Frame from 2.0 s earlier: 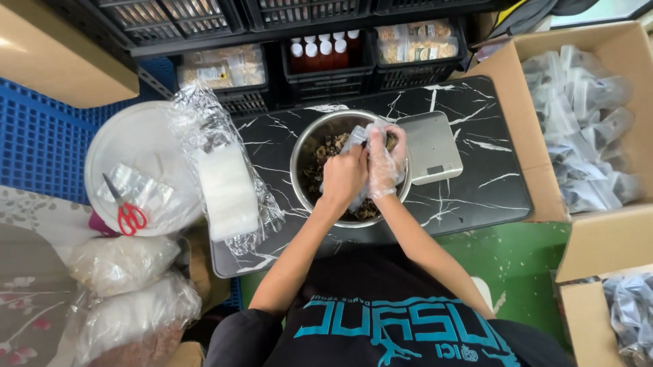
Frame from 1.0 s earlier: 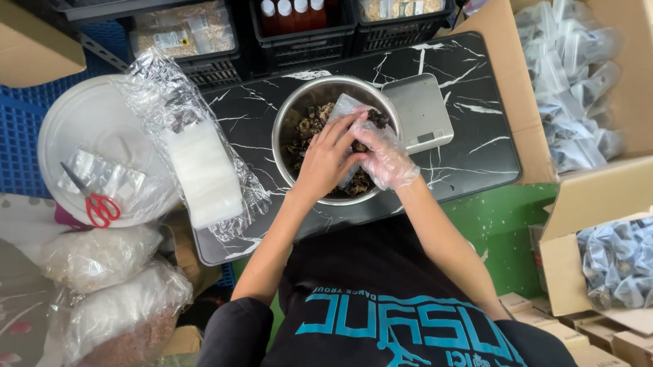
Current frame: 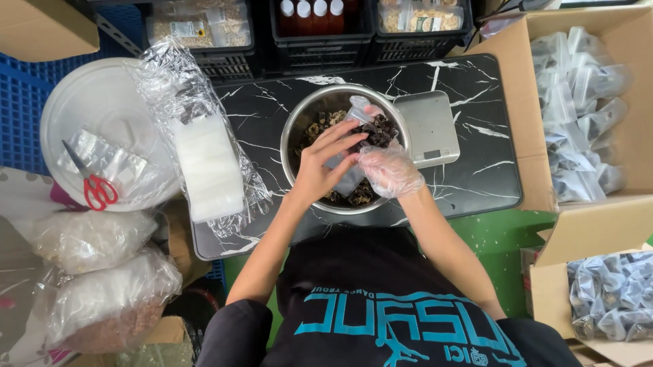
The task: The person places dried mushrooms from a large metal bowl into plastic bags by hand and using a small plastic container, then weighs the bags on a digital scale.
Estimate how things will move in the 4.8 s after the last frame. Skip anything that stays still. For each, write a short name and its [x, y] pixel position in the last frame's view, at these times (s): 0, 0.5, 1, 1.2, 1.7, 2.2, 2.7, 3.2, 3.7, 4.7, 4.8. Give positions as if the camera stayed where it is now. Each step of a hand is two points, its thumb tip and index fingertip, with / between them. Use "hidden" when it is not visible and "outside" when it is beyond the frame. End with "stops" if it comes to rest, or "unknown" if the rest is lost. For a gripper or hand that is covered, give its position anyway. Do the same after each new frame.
large clump of dried mushrooms: [377, 133] [363, 140] [358, 141] [358, 141] [344, 129] [340, 133] [358, 127] [364, 146] [367, 147] [369, 128] [372, 128]
left hand: [360, 156]/[367, 135] [362, 152]/[350, 110] [361, 116]/[369, 150] [356, 115]/[368, 147] [319, 82]/[329, 121] [324, 89]/[328, 118] [348, 111]/[361, 96] [362, 120]/[381, 124] [365, 148]/[372, 131] [355, 136]/[364, 115] [351, 134]/[364, 117]
right hand: [355, 158]/[360, 106] [361, 124]/[356, 123] [344, 152]/[345, 146] [346, 157]/[349, 146] [350, 154]/[354, 127] [339, 151]/[349, 117] [369, 142]/[377, 95] [381, 129]/[367, 106] [381, 121]/[376, 122] [356, 129]/[369, 114] [352, 129]/[368, 116]

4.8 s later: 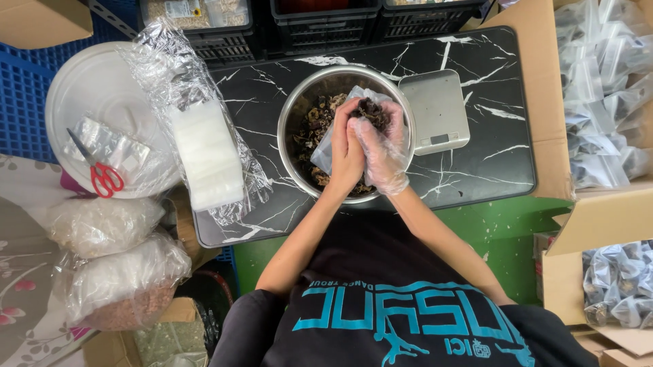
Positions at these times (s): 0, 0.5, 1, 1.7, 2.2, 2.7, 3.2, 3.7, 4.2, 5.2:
clear plastic zip bag: [342, 138] [342, 138] [365, 140] [385, 118] [382, 122] [381, 121] [372, 123] [373, 124] [378, 126] [403, 126]
large clump of dried mushrooms: [370, 113] [373, 113] [391, 100] [430, 106] [410, 105] [395, 115] [401, 119] hidden hidden hidden
left hand: [348, 120]/[362, 101] [348, 122]/[359, 100] [375, 101]/[383, 86] [401, 137]/[395, 86] [408, 139]/[387, 89] [401, 138]/[388, 93] [399, 147]/[394, 89] [406, 153]/[423, 89] [402, 158]/[435, 117] [391, 165]/[396, 134]
right hand: [347, 114]/[365, 100] [355, 109]/[370, 102] [381, 108]/[386, 81] [445, 99]/[449, 91] [408, 103]/[410, 83] [389, 105]/[402, 93] [411, 94]/[423, 107] [403, 137]/[419, 120] [431, 138]/[426, 129] [424, 121]/[417, 111]

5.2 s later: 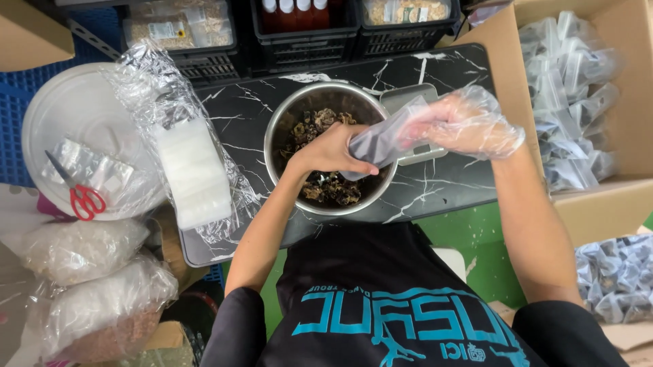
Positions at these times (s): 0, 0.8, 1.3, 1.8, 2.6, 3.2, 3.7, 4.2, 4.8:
clear plastic zip bag: [386, 138] [438, 109] [448, 111] [448, 111] [444, 127] [391, 104] [379, 105] [365, 111] [363, 112]
small dried mushroom piece: hidden hidden hidden [446, 80] [458, 136] hidden hidden hidden hidden
left hand: [376, 175]/[380, 145] [328, 139]/[317, 107] [338, 138]/[334, 116] [347, 130]/[345, 110] [446, 153]/[441, 92] [448, 143]/[476, 134] [373, 117]/[333, 73] [376, 113]/[378, 93] [374, 102]/[381, 95]
right hand: [405, 132]/[398, 123] [486, 92]/[469, 88] [333, 163]/[340, 158] [462, 97]/[458, 94] [476, 141]/[486, 143] [441, 125]/[442, 132] [424, 147]/[394, 97] [385, 161]/[376, 136] [369, 181]/[362, 153]

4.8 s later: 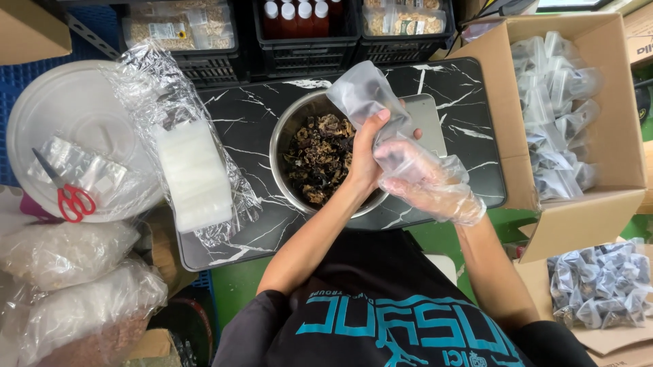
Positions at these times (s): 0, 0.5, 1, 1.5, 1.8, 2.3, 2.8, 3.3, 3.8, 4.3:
clear plastic zip bag: [380, 118] [379, 115] [381, 117] [368, 111] [362, 112] [340, 113] [359, 99] [293, 165] [294, 157] [334, 132]
left hand: [388, 110]/[393, 103] [402, 122]/[407, 97] [406, 126]/[414, 102] [381, 110]/[392, 79] [378, 116]/[391, 87] [334, 92]/[359, 88] [289, 103]/[254, 75] [277, 171]/[304, 112] [302, 171]/[287, 102] [362, 161]/[318, 87]
right hand: [386, 185]/[378, 158] [392, 173]/[393, 151] [384, 172]/[387, 140] [373, 170]/[380, 126] [355, 170]/[366, 113] [361, 164]/[361, 131] [389, 104]/[380, 111] [319, 143]/[312, 141] [330, 133]/[340, 102] [362, 135]/[332, 95]

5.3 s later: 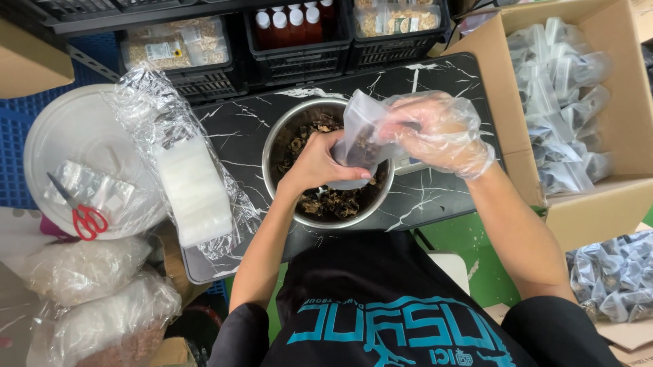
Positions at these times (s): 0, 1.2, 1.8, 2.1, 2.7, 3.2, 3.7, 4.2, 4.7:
clear plastic zip bag: [361, 141] [422, 116] [431, 118] [431, 118] [425, 116] [441, 112] [431, 135] [418, 135] [430, 153]
left hand: [368, 180]/[363, 149] [325, 130]/[337, 127] [317, 138]/[321, 134] [303, 134]/[309, 132] [299, 135]/[306, 133] [429, 162]/[420, 92] [412, 185]/[425, 132] [410, 99]/[411, 103] [422, 126]/[423, 118]
right hand: [384, 130]/[373, 133] [446, 106]/[441, 109] [489, 90]/[503, 128] [501, 86]/[508, 133] [438, 125]/[441, 110] [473, 107]/[478, 112] [478, 105]/[475, 118] [444, 117]/[447, 98] [464, 113]/[444, 126]

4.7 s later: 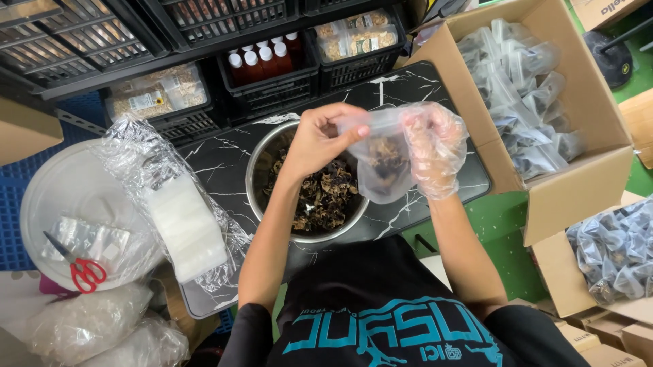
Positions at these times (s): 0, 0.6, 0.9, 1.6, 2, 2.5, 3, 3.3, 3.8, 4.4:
clear plastic zip bag: [386, 151] [388, 190] [393, 177] [450, 152] [441, 140] [451, 130] [626, 103] [588, 99] [565, 124] [568, 126]
left hand: [375, 128]/[374, 121] [367, 163]/[366, 166] [382, 167]/[376, 173] [446, 146]/[443, 146] [440, 126]/[435, 127] [431, 113]/[420, 109] [443, 144]/[435, 135] [441, 156]/[433, 147] [431, 174]/[422, 172] [420, 166]/[411, 170]
right hand: [408, 111]/[397, 126] [379, 138]/[385, 156] [390, 150]/[389, 154] [453, 139]/[450, 140] [446, 127]/[449, 136] [487, 109]/[490, 121] [611, 120]/[612, 120] [585, 115]/[592, 116] [524, 112]/[528, 110] [529, 101]/[559, 96]

